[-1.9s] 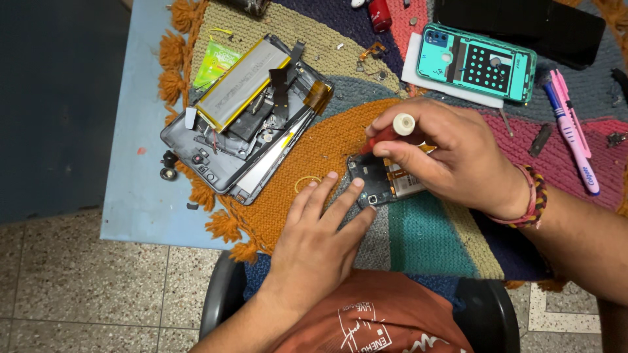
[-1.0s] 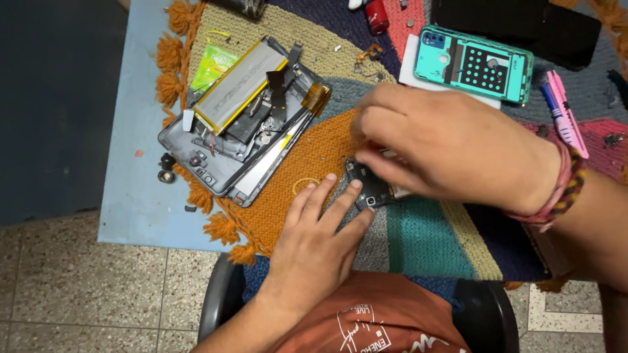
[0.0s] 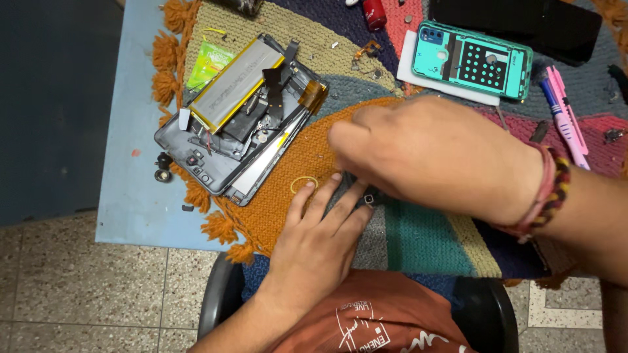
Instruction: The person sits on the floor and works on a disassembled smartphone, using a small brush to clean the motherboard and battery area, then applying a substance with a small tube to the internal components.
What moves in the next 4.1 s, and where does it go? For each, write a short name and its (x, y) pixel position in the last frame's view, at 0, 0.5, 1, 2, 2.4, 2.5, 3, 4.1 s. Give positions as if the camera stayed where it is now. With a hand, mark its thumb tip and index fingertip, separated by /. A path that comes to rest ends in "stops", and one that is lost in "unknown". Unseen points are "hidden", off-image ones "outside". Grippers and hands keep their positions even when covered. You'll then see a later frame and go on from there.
right hand: (348, 173)/(365, 152) (355, 163)/(368, 143) (353, 164)/(363, 141) (385, 184)/(390, 163) (403, 223)/(411, 203) (402, 223)/(410, 204) (402, 230)/(404, 216) (399, 236)/(388, 219)

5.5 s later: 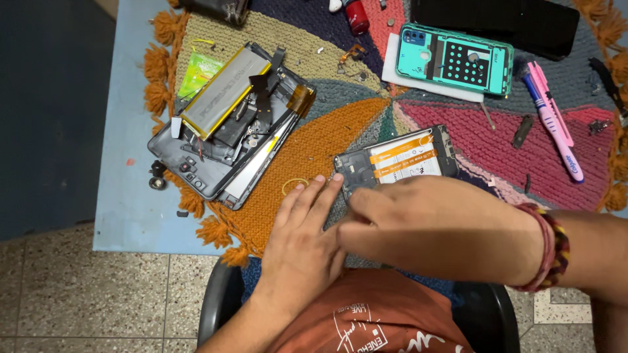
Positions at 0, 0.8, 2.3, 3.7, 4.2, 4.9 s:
left hand: (342, 243)/(347, 224) (344, 241)/(348, 221) (344, 241)/(342, 231) (346, 235)/(360, 208) (343, 240)/(352, 214) (397, 318)/(416, 297)
right hand: (377, 244)/(369, 232) (377, 241)/(369, 228) (373, 236)/(370, 223) (421, 189)/(404, 157) (420, 205)/(379, 180) (415, 206)/(377, 183)

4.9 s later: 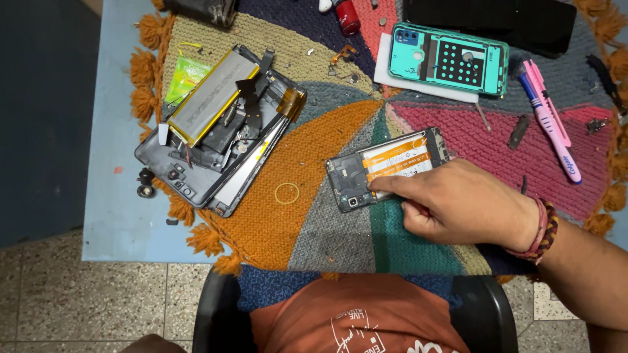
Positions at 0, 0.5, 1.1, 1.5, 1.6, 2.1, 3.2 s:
red precision screwdriver with white cap: hidden hidden hidden (411, 194) (412, 189) (423, 149) (411, 149)
left hand: (390, 329)/(409, 308) (406, 317)/(423, 296) (337, 302)/(340, 275) (264, 321)/(238, 299) (297, 287)/(281, 261) (353, 237)/(343, 181) (348, 224)/(344, 181)
right hand: (412, 209)/(372, 185) (412, 209)/(373, 186) (408, 209)/(370, 186) (404, 213)/(373, 166) (403, 215)/(379, 156) (413, 161)/(427, 102) (400, 165)/(410, 107)

